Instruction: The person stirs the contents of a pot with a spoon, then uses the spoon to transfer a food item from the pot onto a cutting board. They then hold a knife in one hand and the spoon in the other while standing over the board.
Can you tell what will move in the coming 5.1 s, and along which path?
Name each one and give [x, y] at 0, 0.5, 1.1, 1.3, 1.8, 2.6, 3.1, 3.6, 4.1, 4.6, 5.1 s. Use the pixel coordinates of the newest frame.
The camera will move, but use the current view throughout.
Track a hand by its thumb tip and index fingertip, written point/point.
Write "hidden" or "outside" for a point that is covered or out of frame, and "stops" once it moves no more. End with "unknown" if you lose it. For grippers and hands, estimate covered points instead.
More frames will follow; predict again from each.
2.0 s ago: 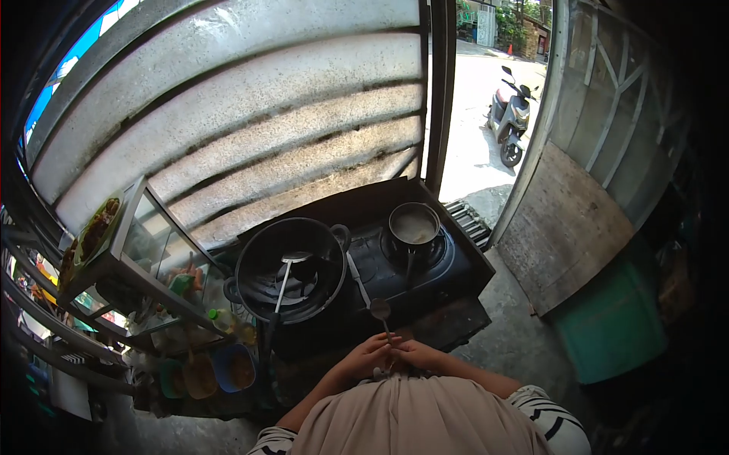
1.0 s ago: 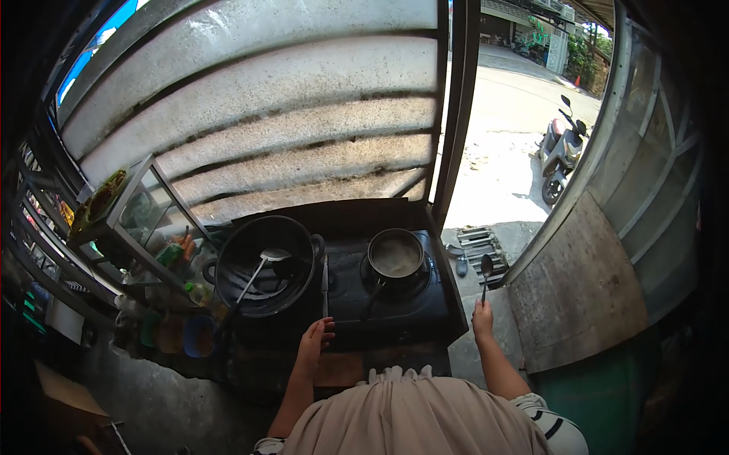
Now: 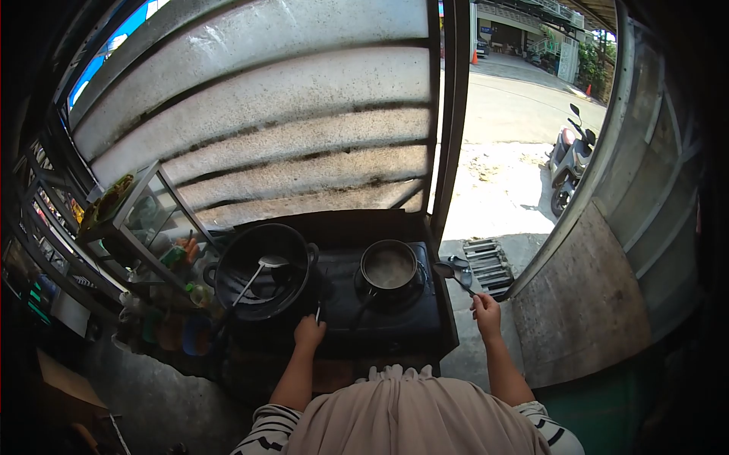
metal spoon: [459, 282] [416, 263] [403, 258] [405, 264] [404, 270] [436, 258] [441, 251] [439, 262] [446, 264] [465, 266] [449, 266]
kitchen knife with gray handle: [320, 298] [317, 322] [296, 326] [298, 321] [299, 309] [307, 313] [310, 314] [313, 319] [349, 302] [370, 283] [358, 282]
left hand: [321, 324]/[313, 318] [316, 340]/[312, 342] [291, 349]/[293, 354] [291, 347]/[296, 349] [290, 338]/[298, 339] [295, 341]/[302, 345] [298, 345]/[305, 344] [301, 347]/[308, 346] [333, 325]/[341, 313] [360, 287]/[367, 285] [344, 305]/[347, 290]
right hand: [474, 298]/[471, 297] [434, 253]/[434, 251] [414, 248]/[413, 248] [416, 255]/[416, 254] [422, 264]/[419, 262] [462, 260]/[457, 259] [475, 260]/[467, 259] [471, 261]/[462, 261] [481, 265]/[469, 265] [499, 271]/[490, 269] [485, 269]/[474, 268]

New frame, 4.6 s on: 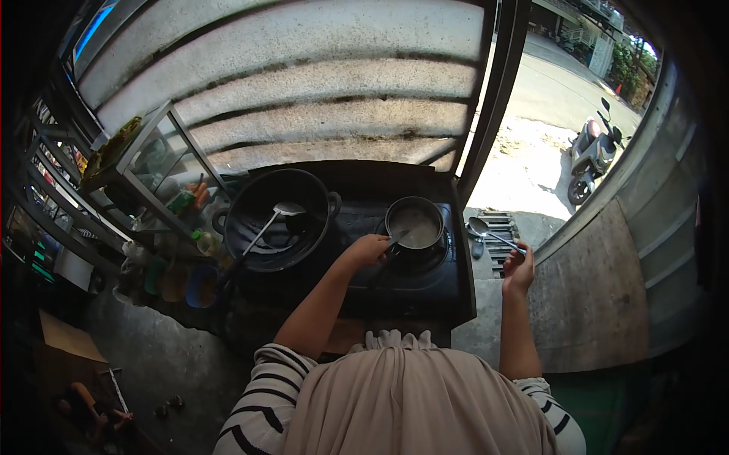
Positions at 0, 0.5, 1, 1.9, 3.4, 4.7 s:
metal spoon: [497, 237] [482, 234] [448, 227] [433, 234] [453, 220] [444, 227]
kitchen knife with gray handle: [394, 241] [385, 238] [379, 255] [379, 260] [375, 245] [343, 260]
left hand: [386, 245]/[393, 242] [371, 263]/[373, 247] [364, 286]/[365, 266] [363, 290]/[365, 269] [363, 288]/[360, 290] [343, 290]/[353, 294]
right hand: [529, 248]/[521, 244] [518, 244]/[506, 240] [473, 241]/[466, 234] [469, 244]/[460, 238] [487, 242]/[480, 234] [465, 226]/[459, 229]

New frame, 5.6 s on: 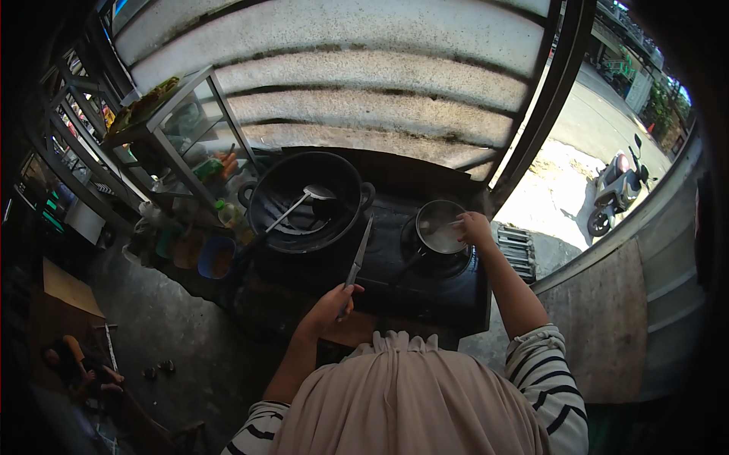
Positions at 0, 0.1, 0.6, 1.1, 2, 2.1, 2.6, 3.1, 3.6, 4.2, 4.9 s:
metal spoon: [450, 224] [444, 225] [455, 238] [478, 230] [509, 279] [507, 286] [469, 337] [448, 360] [437, 333] [449, 319] [505, 303]
kitchen knife with gray handle: [359, 257] [362, 257] [383, 266] [372, 267] [371, 259] [363, 256] [338, 258] [326, 256] [295, 245] [299, 240] [351, 246]
left hand: [350, 286]/[361, 292] [353, 286]/[363, 293] [364, 300]/[372, 299] [358, 298]/[367, 296] [351, 284]/[361, 283] [340, 282]/[351, 283] [318, 271]/[328, 280] [302, 277]/[313, 281] [276, 268]/[286, 272] [278, 267]/[290, 270] [335, 272]/[346, 275]
right hand: [463, 214]/[457, 216] [468, 217]/[460, 218] [477, 232]/[470, 232] [506, 236]/[498, 232] [534, 304]/[526, 297] [527, 314]/[520, 305] [485, 373]/[480, 363] [462, 398]/[458, 387] [456, 367]/[451, 357] [471, 351]/[466, 341] [528, 332]/[520, 324]

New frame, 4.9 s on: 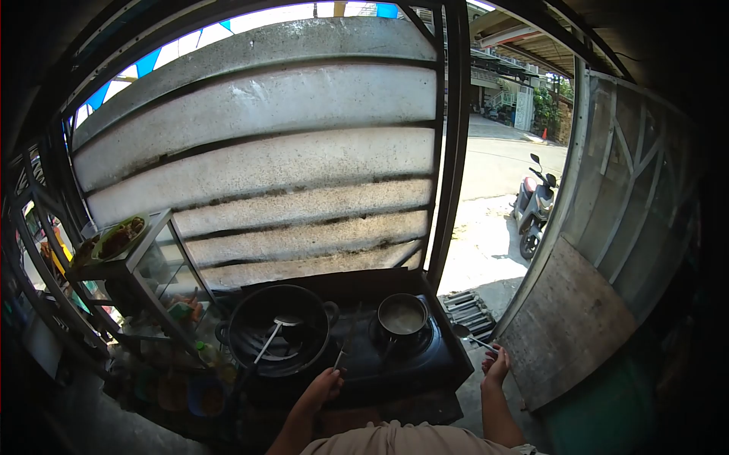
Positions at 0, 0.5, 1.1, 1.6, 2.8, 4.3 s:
metal spoon: [475, 340] [474, 327] [440, 311] [426, 319] [405, 319] [422, 313]
kitchen knife with gray handle: [342, 349] [353, 349] [333, 353] [336, 361] [338, 360] [317, 369]
left hand: [337, 372]/[345, 373] [349, 372]/[357, 372] [331, 389]/[337, 386] [333, 391]/[338, 387] [336, 388]/[341, 384] [310, 394]/[317, 392]
right hand: [504, 348]/[495, 347] [502, 328]/[492, 329] [467, 310]/[458, 311] [434, 311]/[431, 310] [416, 314]/[412, 315] [441, 316]/[435, 316]

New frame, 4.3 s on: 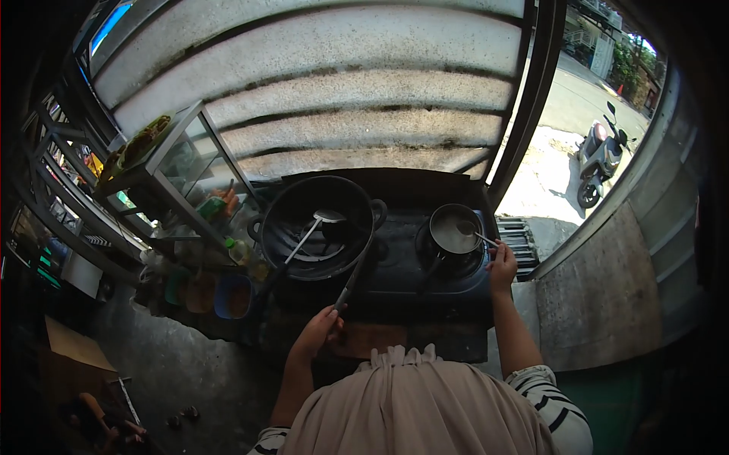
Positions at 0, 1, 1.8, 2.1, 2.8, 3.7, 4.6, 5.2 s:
metal spoon: [480, 235] [454, 293] [434, 283] [446, 292] [482, 287] [527, 258] [507, 250] [505, 234]
kitchen knife with gray handle: [351, 281] [272, 276] [265, 283] [282, 281] [329, 273] [396, 268] [405, 270] [409, 274]
left hand: [336, 311]/[345, 308] [259, 301]/[272, 299] [256, 309]/[263, 303] [267, 309]/[275, 304] [309, 304]/[315, 300] [387, 288]/[390, 286] [393, 297]/[394, 300] [395, 300]/[395, 307]
right hand: [500, 245]/[493, 243] [477, 316]/[471, 308] [462, 304]/[454, 298] [475, 314]/[467, 306] [511, 308]/[502, 301] [555, 271]/[546, 267] [535, 254]/[527, 255] [537, 234]/[526, 238]

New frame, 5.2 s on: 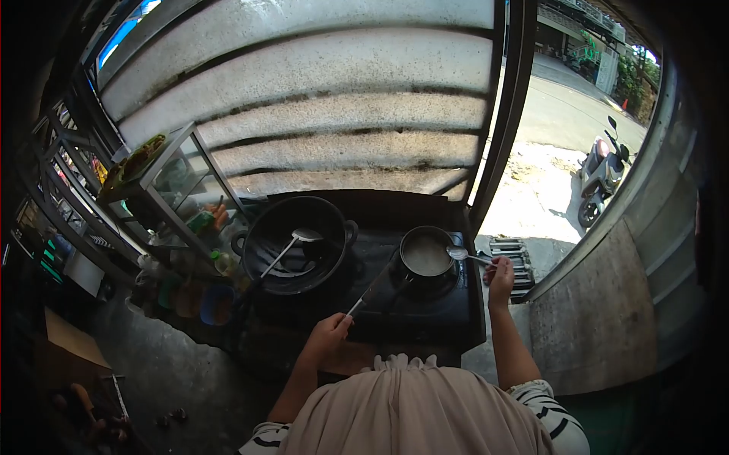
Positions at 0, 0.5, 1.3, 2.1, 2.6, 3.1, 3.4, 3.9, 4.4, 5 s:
metal spoon: [473, 257] [432, 260] [426, 259] [427, 257] [426, 263] [440, 257] [439, 259] [457, 252] [481, 248] [437, 266]
right hand: [507, 258]/[496, 261] [441, 256]/[441, 255] [435, 258]/[434, 258] [438, 255]/[437, 252] [441, 258]/[438, 259] [460, 260]/[456, 259] [458, 260]/[455, 258] [475, 250]/[478, 250] [491, 268]/[489, 279] [454, 269]/[459, 273]

